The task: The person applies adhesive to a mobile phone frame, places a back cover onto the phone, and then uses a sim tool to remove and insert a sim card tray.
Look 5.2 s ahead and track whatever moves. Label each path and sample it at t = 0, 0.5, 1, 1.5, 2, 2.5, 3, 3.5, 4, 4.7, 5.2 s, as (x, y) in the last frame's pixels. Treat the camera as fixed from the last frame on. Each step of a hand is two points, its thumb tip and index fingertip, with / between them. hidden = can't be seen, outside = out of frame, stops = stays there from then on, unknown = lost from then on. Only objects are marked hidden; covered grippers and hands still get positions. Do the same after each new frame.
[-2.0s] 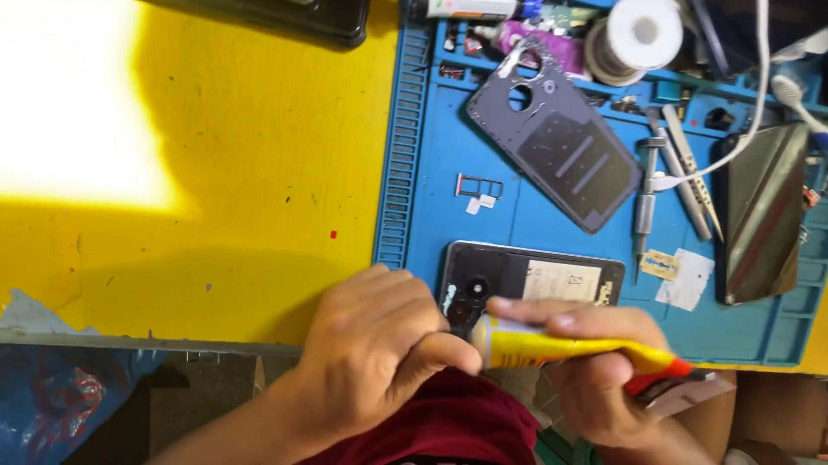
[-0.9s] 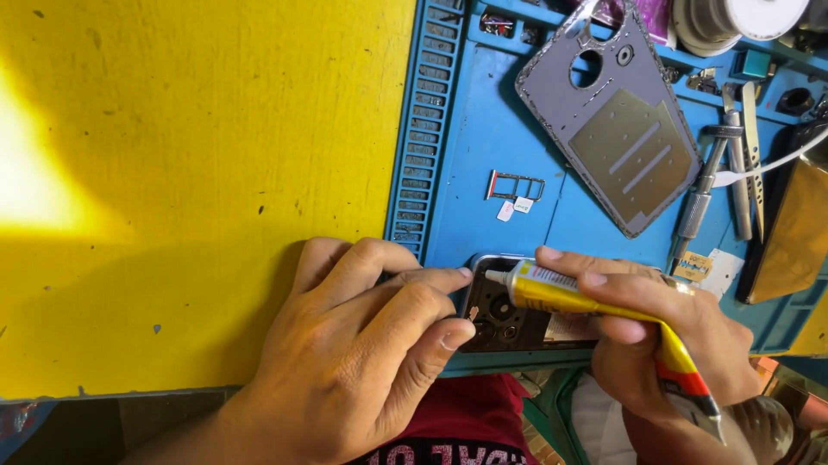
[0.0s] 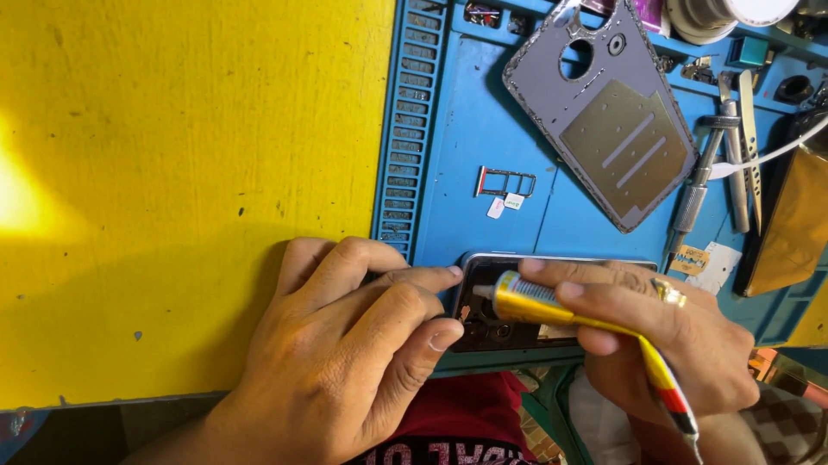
yellow T-7000 glue tube: (602, 323) (620, 288) (642, 285) (654, 288) (662, 288) (676, 284) (706, 281) (702, 297) (701, 326) (695, 343) (677, 350)
black glue cap with pin: hidden hidden hidden (421, 308) (409, 306) (380, 300) (354, 293) (351, 283) (363, 268) (369, 256) (383, 260)
left hand: (454, 327)/(440, 304) (450, 327)/(440, 308) (438, 319)/(433, 318) (427, 314)/(429, 299) (416, 299)/(412, 293) (383, 276)/(397, 268) (359, 273)/(373, 259) (355, 255)/(350, 299) (365, 255)/(349, 281) (377, 234)/(383, 232) (387, 239)/(386, 271)
right hand: (592, 327)/(563, 284) (644, 284)/(577, 255) (698, 336)/(606, 253) (643, 284)/(616, 248) (654, 297)/(628, 244) (671, 312)/(650, 247) (689, 283)/(687, 244) (702, 298)/(681, 263) (693, 285)/(683, 279) (687, 334)/(677, 305) (665, 322)/(654, 297)

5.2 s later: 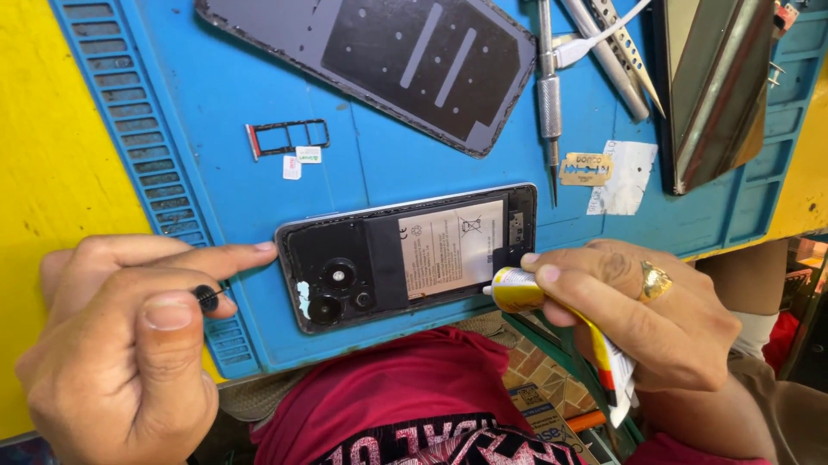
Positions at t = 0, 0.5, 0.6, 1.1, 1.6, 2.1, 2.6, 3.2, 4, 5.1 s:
yellow T-7000 glue tube: (578, 316) (535, 337) (525, 339) (561, 298) (496, 327) (395, 360) (394, 360) (415, 356) (476, 331) (588, 285)
black glue cap with pin: (204, 298) (221, 303) (224, 303) (221, 301) hidden hidden hidden hidden (210, 275) (183, 271)
left hand: (170, 284)/(238, 301) (189, 297)/(249, 301) (188, 295)/(251, 300) (184, 300)/(258, 271) (182, 305)/(250, 278) (186, 318)/(238, 288) (182, 309)/(239, 278) (182, 290)/(244, 263) (169, 273)/(229, 270) (140, 267)/(177, 298)
right hand: (568, 285)/(545, 262) (503, 294)/(500, 277) (488, 302)/(489, 280) (553, 307)/(517, 279) (468, 327)/(437, 289) (358, 351)/(344, 321) (369, 342)/(349, 312) (372, 338)/(366, 295) (434, 304)/(432, 273) (580, 252)/(552, 235)

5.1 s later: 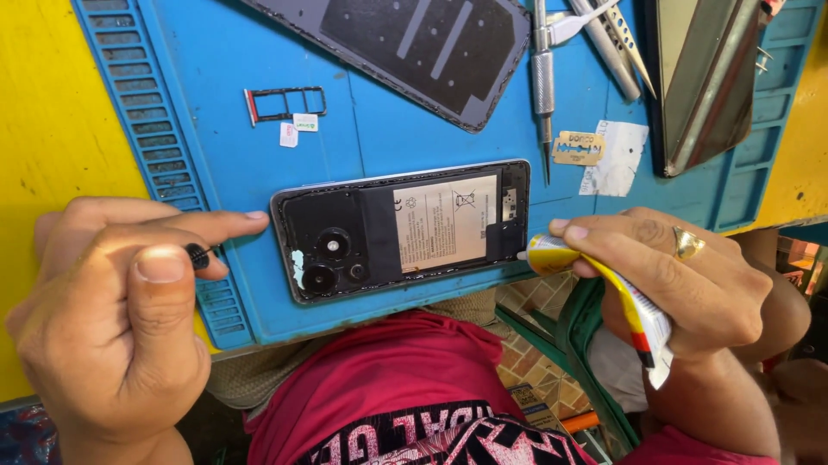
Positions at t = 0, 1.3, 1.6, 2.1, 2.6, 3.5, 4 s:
yellow T-7000 glue tube: (608, 278) (636, 194) (631, 182) (661, 239) (431, 355) (391, 348) (388, 351)
black glue cap with pin: (197, 256) (187, 267) (192, 269) (198, 262) (425, 421) (494, 341) (487, 345)
left hand: (154, 249)/(189, 285) (151, 256)/(236, 246) (155, 257)/(234, 253) (159, 278)/(227, 242) outside/(469, 433) (457, 380)/(417, 381) (449, 377)/(410, 384)
right hand: (601, 243)/(571, 227) (615, 143)/(593, 154) (591, 146)/(590, 142) (616, 226)/(595, 210) (425, 348)/(471, 338) (516, 367)/(513, 333) (503, 365)/(498, 334)

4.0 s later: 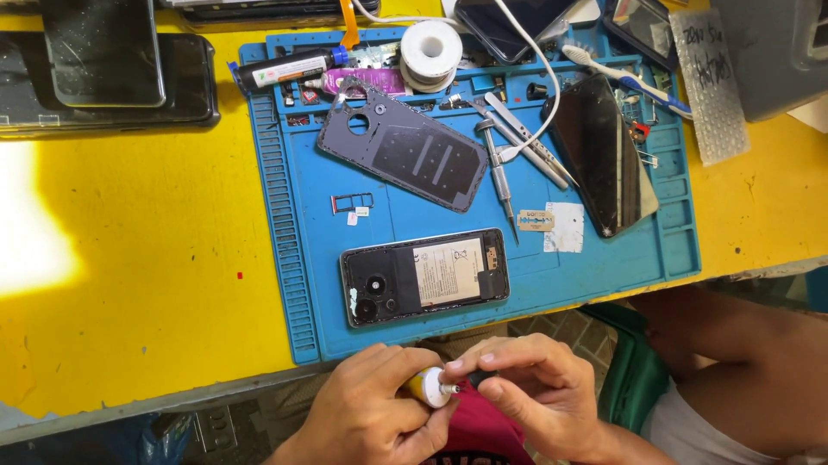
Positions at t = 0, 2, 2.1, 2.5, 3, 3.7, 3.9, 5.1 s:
yellow T-7000 glue tube: (411, 386) (196, 183) (216, 211) (203, 225) (168, 235) stops
black glue cap with pin: (481, 378) (256, 162) (285, 183) (262, 181) (237, 177) stops
phone back cover: (402, 146) (402, 146) (402, 146) (428, 173) (430, 232) (449, 296) (443, 305) (442, 305)
left hand: (456, 404)/(429, 418) (250, 221)/(263, 224) (288, 217)/(270, 218) (262, 224)/(241, 229) (306, 243)/(312, 247) (296, 327)/(324, 300) (296, 328)/(304, 315) (346, 332)/(339, 304)
right hand: (489, 385)/(483, 362) (503, 196)/(529, 177) (492, 196)/(514, 163) (442, 220)/(440, 138) (439, 257)/(427, 249) (460, 345)/(428, 298) (453, 344)/(422, 302) (443, 334)/(410, 299)

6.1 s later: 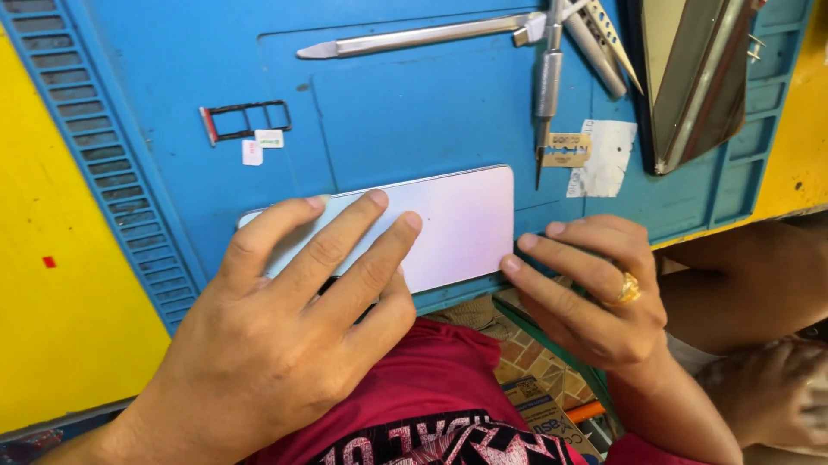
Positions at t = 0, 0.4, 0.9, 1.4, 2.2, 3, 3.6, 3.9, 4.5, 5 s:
phone back cover: (382, 239) (374, 248) (375, 283) (406, 290) (374, 283) (379, 281) (376, 285) (374, 287) (348, 281) (348, 281)
SIM card tray: (246, 120) (246, 120) (246, 120) (246, 120) (246, 120) (246, 120) (246, 120) (246, 120) (265, 166) (235, 150)
left hand: (400, 281)/(395, 289) (405, 291)/(426, 268) (410, 309)/(425, 297) (405, 328)/(421, 298) (293, 352)/(271, 291) (251, 375)/(261, 370) (233, 280)/(240, 287) (264, 283)/(270, 290) (247, 169)/(238, 167) (253, 170)/(238, 138)
right hand: (519, 271)/(507, 260) (514, 288)/(500, 267) (512, 256)/(502, 222) (462, 287)/(467, 233) (375, 309)/(354, 255) (372, 306)/(344, 254) (366, 308)/(338, 258) (374, 308)/(346, 256) (350, 217)/(330, 192) (277, 200)/(249, 183)

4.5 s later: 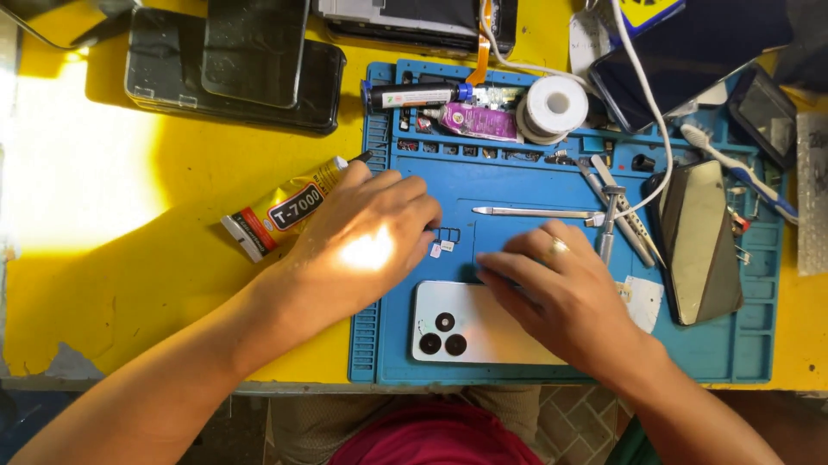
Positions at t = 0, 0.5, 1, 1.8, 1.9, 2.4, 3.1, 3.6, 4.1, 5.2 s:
SIM card tray: (444, 235) (445, 221) (447, 203) (443, 205) (443, 203) (465, 186) (441, 149) (428, 169) (416, 173) (446, 197)
white SIM card with green print: (448, 245) hidden hidden (443, 201) (441, 200) hidden hidden hidden hidden hidden
white SIM card with pink print: (436, 251) (436, 251) (436, 251) (436, 251) (436, 251) hidden hidden (444, 217) (450, 196) (434, 202)
left hand: (429, 235)/(426, 233) (421, 239)/(425, 219) (420, 196)/(442, 181) (430, 200)/(453, 185) (430, 200)/(453, 186) (446, 211)/(451, 168) (414, 170)/(417, 147) (417, 187)/(413, 164) (415, 189)/(406, 175) (423, 217)/(437, 197)
right hand: (487, 273)/(482, 255) (444, 255)/(439, 240) (477, 211)/(474, 196) (443, 229)/(448, 208) (443, 228)/(449, 206) (463, 196)/(470, 180) (411, 253)/(403, 242) (448, 224)/(460, 221) (463, 210)/(466, 188) (439, 216)/(460, 174)

